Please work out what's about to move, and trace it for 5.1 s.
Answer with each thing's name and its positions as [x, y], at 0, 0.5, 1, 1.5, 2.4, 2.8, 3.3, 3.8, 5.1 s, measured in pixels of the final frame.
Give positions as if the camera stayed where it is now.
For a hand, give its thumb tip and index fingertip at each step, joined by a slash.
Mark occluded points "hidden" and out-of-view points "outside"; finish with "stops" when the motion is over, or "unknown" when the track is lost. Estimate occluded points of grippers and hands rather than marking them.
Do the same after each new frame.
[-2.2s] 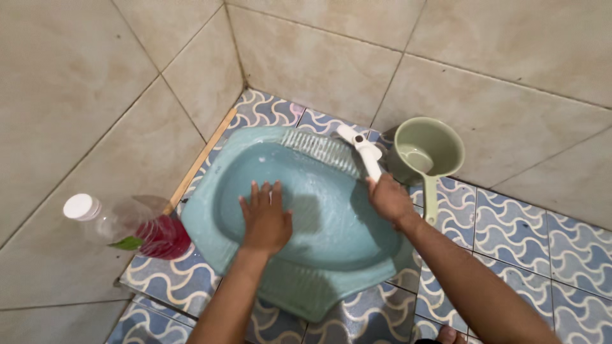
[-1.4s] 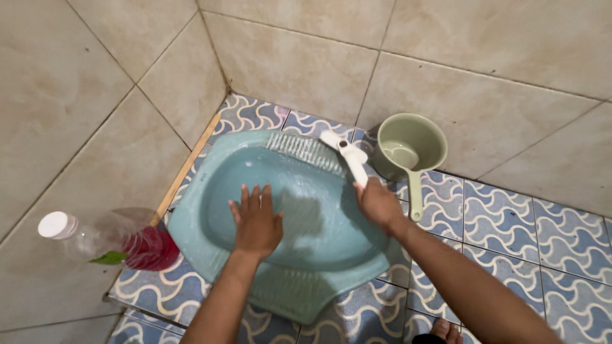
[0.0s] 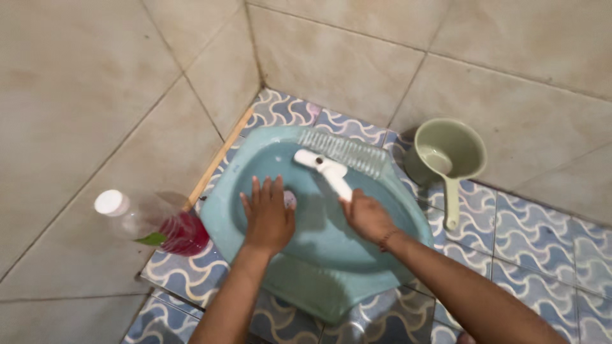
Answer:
white scrub brush: [332, 174] [336, 163] [341, 153] [348, 139] [339, 137] [323, 152] [334, 143] [354, 145] [354, 184]
left hand: [291, 208]/[278, 178] [294, 209]/[279, 178] [290, 209]/[275, 179] [286, 216]/[272, 185] [288, 216]/[275, 186] [289, 214]/[277, 185] [291, 214]/[280, 185] [293, 215]/[281, 187] [310, 213]/[300, 182]
right hand: [344, 201]/[357, 203] [347, 191]/[359, 193] [351, 181]/[365, 181] [354, 162]/[367, 167] [341, 164]/[352, 174] [330, 178]/[344, 178] [338, 168]/[351, 170] [358, 173]/[368, 184] [363, 214]/[376, 215]

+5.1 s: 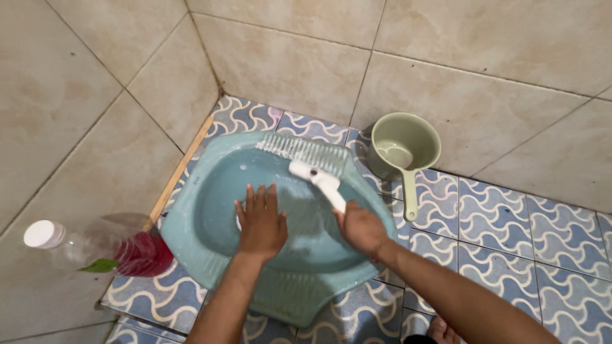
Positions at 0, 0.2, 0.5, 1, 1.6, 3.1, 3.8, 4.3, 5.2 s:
white scrub brush: [326, 183] [320, 197] [328, 159] [241, 169] [227, 188] [255, 168] [248, 197] [233, 195] [297, 203]
left hand: [284, 216]/[271, 186] [284, 213]/[271, 183] [275, 213]/[260, 183] [256, 217]/[239, 186] [240, 207]/[206, 181] [198, 195]/[165, 176] [205, 192]/[168, 172] [214, 192]/[175, 172] [252, 188]/[218, 163]
right hand: [337, 212]/[350, 213] [331, 217]/[344, 220] [334, 185]/[348, 188] [254, 192]/[270, 191] [243, 223]/[243, 215] [258, 182]/[245, 202] [253, 208]/[248, 217] [231, 200]/[227, 214] [319, 221]/[328, 218]

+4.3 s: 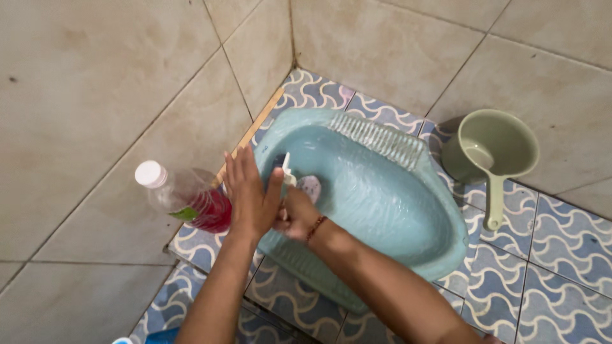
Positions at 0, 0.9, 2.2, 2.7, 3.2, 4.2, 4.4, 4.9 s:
white scrub brush: [288, 176] [350, 195] [402, 201] [350, 234] [369, 177] [342, 160] [342, 178] [345, 148]
left hand: [282, 170]/[246, 145] [320, 172]/[287, 142] [364, 196]/[335, 163] [348, 191]/[318, 159] [321, 194]/[291, 165] [321, 194]/[291, 163] [317, 188]/[286, 158] [305, 186]/[274, 159]
right hand: [286, 181]/[280, 194] [370, 216]/[379, 215] [417, 236]/[426, 236] [363, 255]/[374, 248] [382, 202]/[393, 202] [364, 174]/[370, 171] [362, 189]/[367, 183] [374, 171]/[380, 168]

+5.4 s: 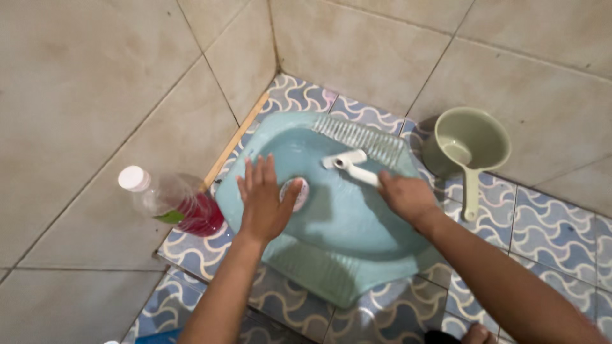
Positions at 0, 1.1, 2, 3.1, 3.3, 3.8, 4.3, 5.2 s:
white scrub brush: [352, 169] [333, 213] [284, 198] [288, 186] [284, 199] [286, 188] [291, 188] [292, 184]
left hand: [300, 185]/[268, 156] [285, 169]/[251, 142] [263, 170]/[230, 143] [260, 170]/[229, 146] [264, 173]/[232, 147] [260, 174]/[230, 150] [258, 176]/[228, 151] [255, 175]/[224, 150]
right hand: [379, 190]/[385, 180] [356, 232]/[352, 223] [285, 178]/[290, 180] [291, 159]/[295, 164] [273, 170]/[280, 177] [288, 160]/[290, 155] [291, 164]/[294, 168] [301, 145]/[301, 159]

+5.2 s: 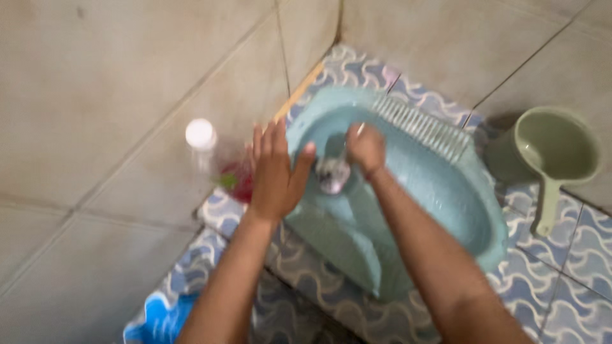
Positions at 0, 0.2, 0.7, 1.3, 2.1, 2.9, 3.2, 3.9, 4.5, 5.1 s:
white scrub brush: [336, 166] [336, 166] [347, 143] [345, 156] [350, 153] [358, 157] [351, 168] [368, 179] [360, 181] [356, 171]
left hand: [312, 151]/[280, 120] [314, 150]/[280, 117] [315, 149]/[282, 119] [319, 146]/[284, 115] [326, 147]/[291, 115] [325, 145]/[293, 114] [331, 150]/[297, 117] [362, 178]/[342, 146] [385, 193]/[387, 192] [328, 164]/[322, 137]
right hand: [352, 126]/[348, 141] [355, 129]/[352, 141] [356, 138]/[357, 139] [353, 159]/[357, 154] [357, 153]/[365, 154] [381, 141]/[381, 154] [370, 154]/[374, 165] [397, 178]/[394, 182] [397, 195]/[393, 182] [369, 184]/[370, 177]

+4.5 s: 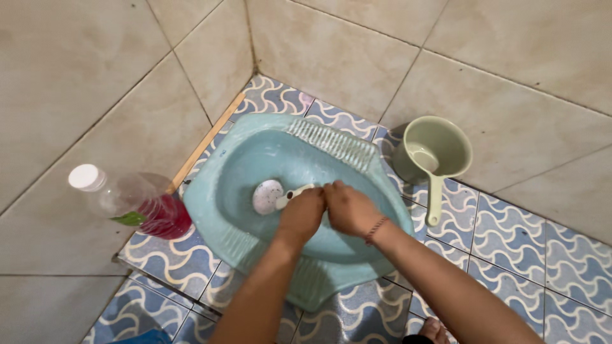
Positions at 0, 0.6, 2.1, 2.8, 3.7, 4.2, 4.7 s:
white scrub brush: [298, 194] [295, 186] [273, 185] [272, 192] [272, 177] [286, 181] [286, 171]
left hand: [322, 202]/[325, 201] [264, 182]/[255, 158] [243, 184]/[233, 163] [247, 189]/[237, 169] [244, 189]/[237, 171] [244, 187]/[234, 168] [248, 187]/[239, 168]
right hand: [332, 203]/[327, 191] [308, 196]/[309, 189] [300, 193]/[298, 193] [281, 192]/[282, 192] [293, 172]/[292, 180] [314, 180]/[306, 181] [314, 171]/[313, 170]

